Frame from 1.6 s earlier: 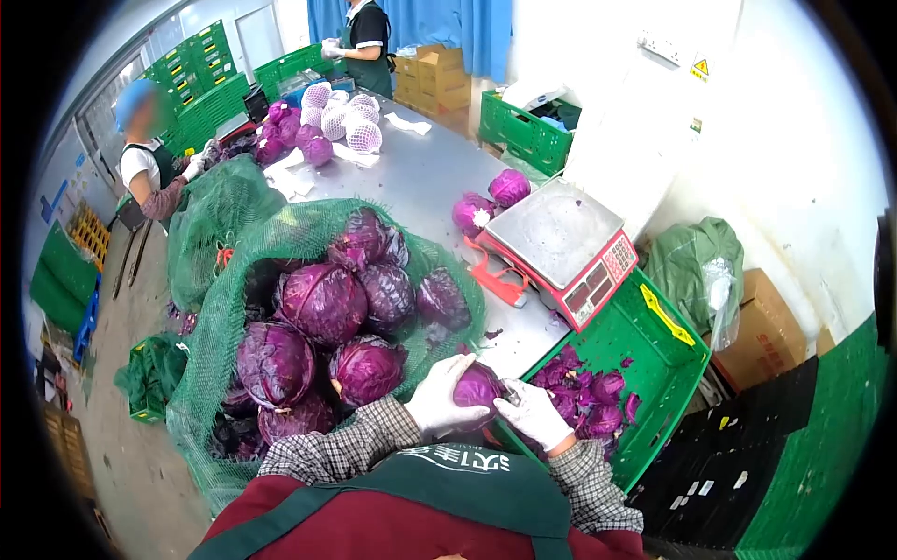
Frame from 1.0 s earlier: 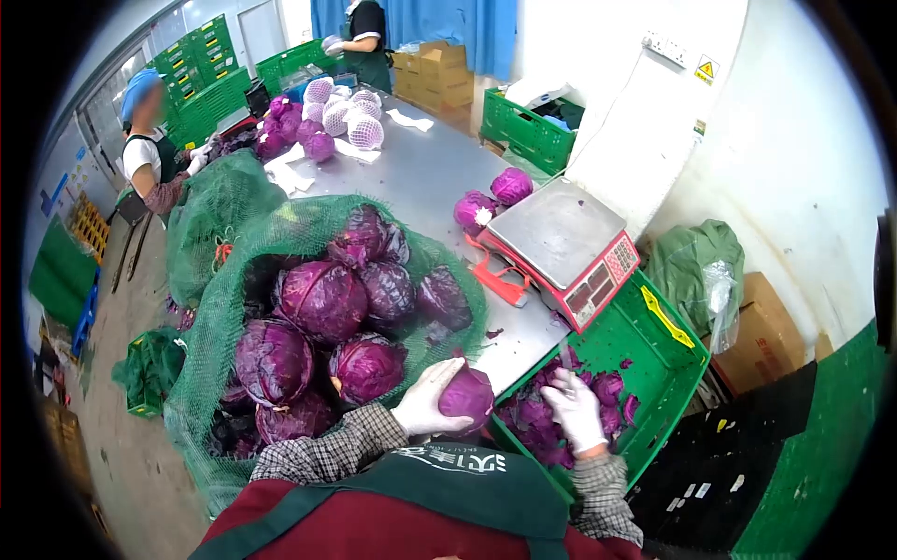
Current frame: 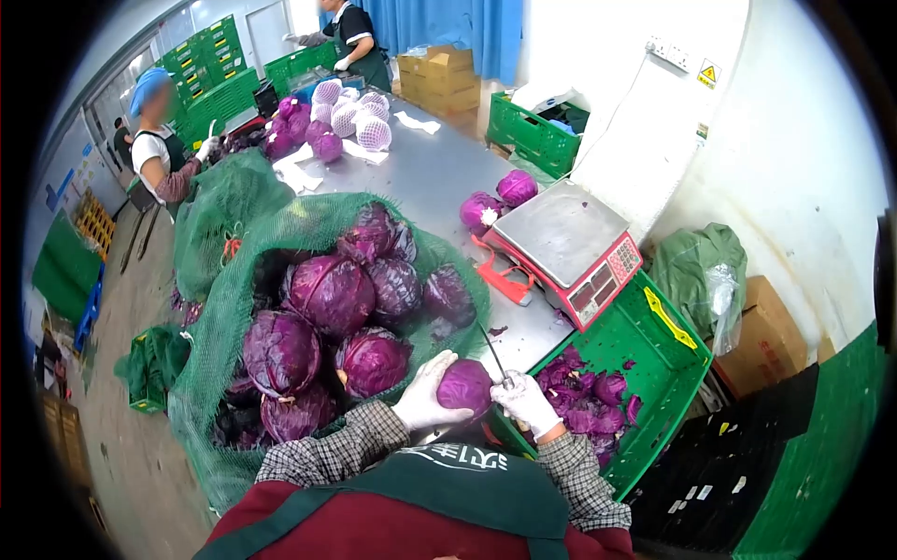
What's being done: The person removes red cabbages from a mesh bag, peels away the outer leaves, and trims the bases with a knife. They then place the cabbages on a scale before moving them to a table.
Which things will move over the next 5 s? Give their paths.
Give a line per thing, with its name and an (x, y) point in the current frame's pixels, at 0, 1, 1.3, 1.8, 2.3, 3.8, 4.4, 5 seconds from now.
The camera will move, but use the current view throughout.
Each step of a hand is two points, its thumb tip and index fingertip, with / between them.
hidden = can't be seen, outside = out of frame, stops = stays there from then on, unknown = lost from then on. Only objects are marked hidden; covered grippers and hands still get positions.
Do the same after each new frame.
small red cabbage: (464, 388) (468, 373) (474, 373) (477, 368) (480, 368) (463, 380) (446, 379) (474, 381)
knife with wooden handle: (498, 364) (575, 360) (505, 379) (559, 376) (506, 359) (502, 365) hidden hidden
left hand: (467, 414)/(451, 356) (460, 354)/(465, 356) (470, 358)/(464, 356) (467, 351)/(456, 358) (485, 399)/(472, 339) (474, 410)/(451, 356) (459, 411)/(438, 357) (480, 415)/(467, 350)
right hand: (491, 388)/(495, 387) (552, 384)/(553, 379) (491, 392)/(510, 360) (542, 394)/(561, 370) (501, 386)/(507, 361) (498, 395)/(502, 381) (559, 389)/(559, 380) (486, 375)/(492, 365)

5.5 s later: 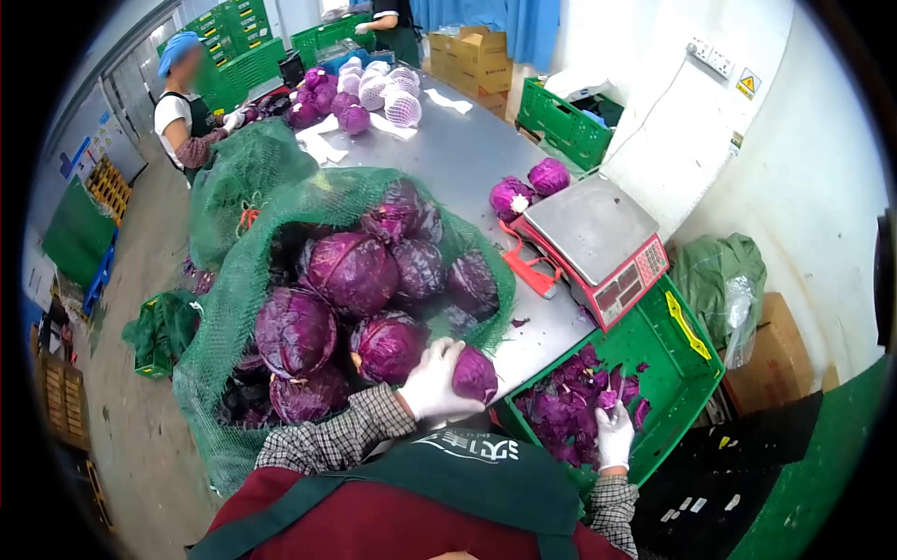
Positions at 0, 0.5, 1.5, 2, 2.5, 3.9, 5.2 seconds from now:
small red cabbage: (469, 377) (492, 374) hidden hidden (479, 387) (497, 276) (343, 145)
knife with wooden handle: (618, 396) (534, 355) hidden hidden (510, 351) (551, 378) (545, 320)
left hand: (477, 407)/(458, 342) (499, 396)/(474, 345) unknown
right hand: (595, 408)/(605, 399) (512, 395)/(511, 380) unknown

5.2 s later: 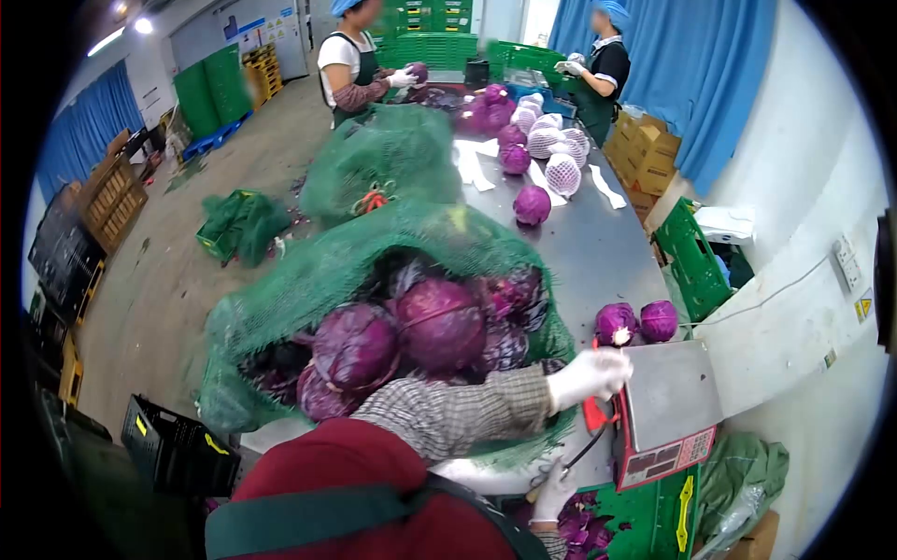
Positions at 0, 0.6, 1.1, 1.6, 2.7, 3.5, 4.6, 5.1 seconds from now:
large red cabbage: (440, 325) (440, 325) (464, 337) (549, 478) (542, 478) (547, 480) (519, 475) (494, 477)
knife with wooden handle: (577, 455) (511, 407) (516, 380) (556, 523) (567, 498) hidden (555, 480) (579, 514)
left hand: (621, 365)/(624, 360) (455, 307)/(437, 268) (482, 366)/(463, 286) (535, 503)/(572, 442) (561, 493)/(563, 439) (569, 493)/(559, 445) (498, 494)/(523, 437) (479, 506)/(517, 444)
right hand: (559, 462)/(554, 467) (490, 419)/(482, 409) (498, 383)/(495, 385) (535, 519)/(530, 517) (560, 509)/(561, 511) (567, 507)/(571, 505) (531, 508)/(558, 482) (555, 513)/(572, 497)

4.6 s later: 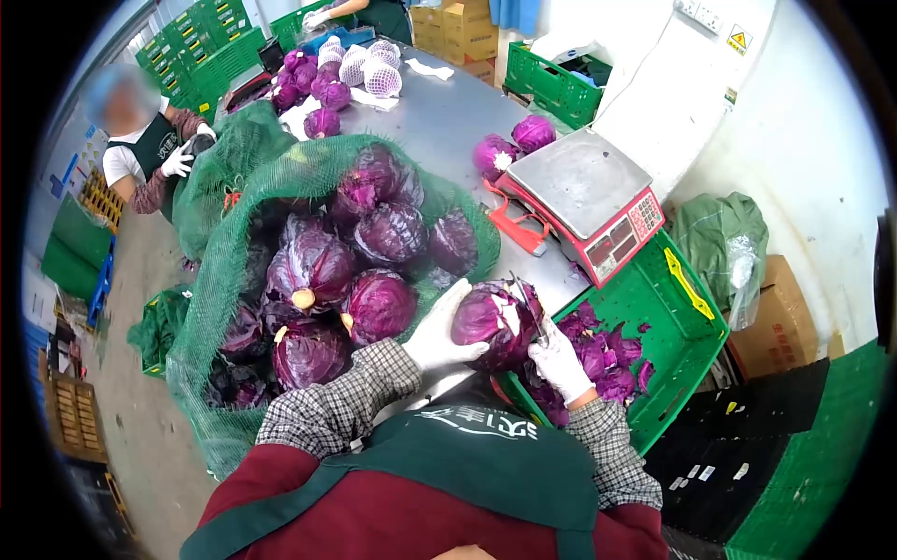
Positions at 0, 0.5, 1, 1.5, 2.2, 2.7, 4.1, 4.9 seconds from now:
large red cabbage: (493, 326) (469, 340) (483, 336) (468, 331) (506, 333) (471, 323) stops
knife with wooden handle: (530, 311) (574, 324) (521, 309) (524, 307) (528, 304) (610, 356) (521, 333) (542, 331)
left hand: (482, 351)/(466, 287) (473, 373)/(460, 292) (483, 370)/(474, 291) (469, 357)/(444, 288) (512, 369)/(506, 295) (463, 357)/(453, 286) (463, 341)/(438, 286) (480, 346)/(455, 273)
right hand: (529, 349)/(535, 311) (550, 336)/(556, 314) (509, 335)/(511, 331) (623, 364)/(628, 364) (522, 339)/(537, 309) (598, 364)/(601, 361) (503, 351)/(508, 350) (602, 375)/(617, 362)

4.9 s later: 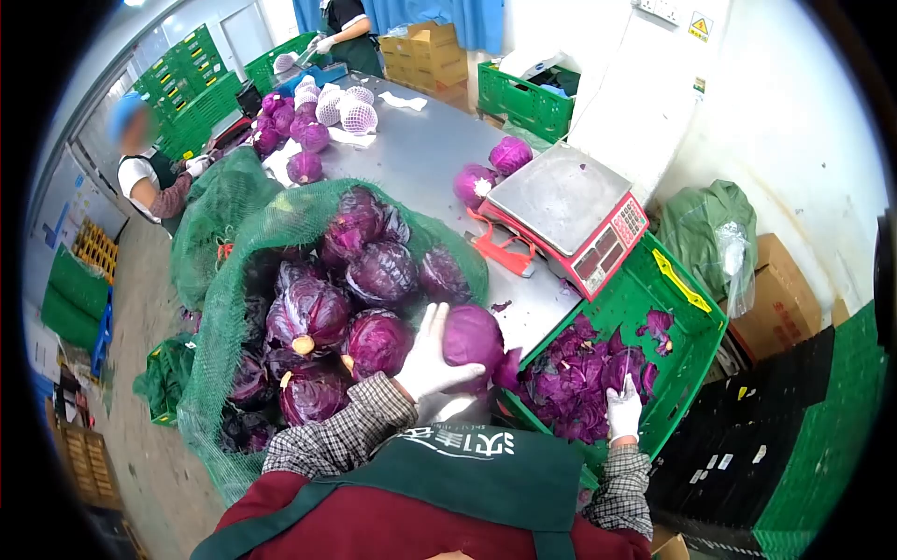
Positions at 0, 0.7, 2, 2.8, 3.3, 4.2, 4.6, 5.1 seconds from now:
large red cabbage: (468, 346) (500, 356) (505, 350) (487, 356) (477, 360) (493, 342) (504, 362) (479, 352)
knife with wooden handle: (537, 350) (555, 346) hidden (570, 346) (585, 367) (584, 354) (584, 348) (529, 376)
left hand: (478, 373)/(445, 306) (491, 387)/(479, 308) (503, 389)/(496, 316) (476, 394)/(463, 323) (475, 397)/(466, 316) (484, 376)/(478, 296) (478, 388)/(518, 314) (489, 387)/(457, 325)
right hand: (603, 384)/(617, 370) (534, 364)/(543, 346) (537, 374)/(554, 345) (567, 345)/(557, 347) (578, 382)/(570, 380) (549, 384)/(554, 380) (562, 367)/(569, 348) (518, 401)/(512, 387)

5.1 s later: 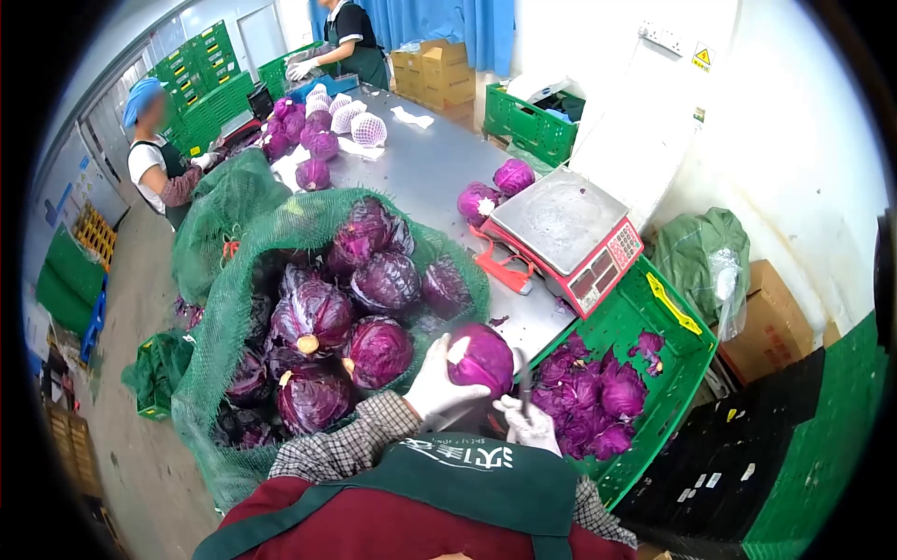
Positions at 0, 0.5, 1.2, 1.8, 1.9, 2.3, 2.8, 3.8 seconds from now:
large red cabbage: (478, 361) (520, 372) (468, 360) (485, 355) (494, 361) (489, 362) (488, 355) (474, 381)
knife with wooden handle: (524, 386) (548, 380) (576, 372) (601, 377) (596, 375) (569, 364) (531, 349) (501, 365)
left hand: (486, 395)/(457, 334) (517, 406)/(515, 336) (466, 399)/(445, 332) (492, 388)/(459, 321) (496, 396)/(470, 324) (490, 401)/(467, 327) (490, 392)/(462, 322) (483, 403)/(444, 342)
right hand: (513, 409)/(508, 396) (531, 386)/(541, 364) (571, 379)/(555, 390) (585, 388)/(588, 377) (536, 375)/(542, 357) (507, 376)/(512, 360) (519, 381)/(525, 377) (499, 380)/(504, 365)

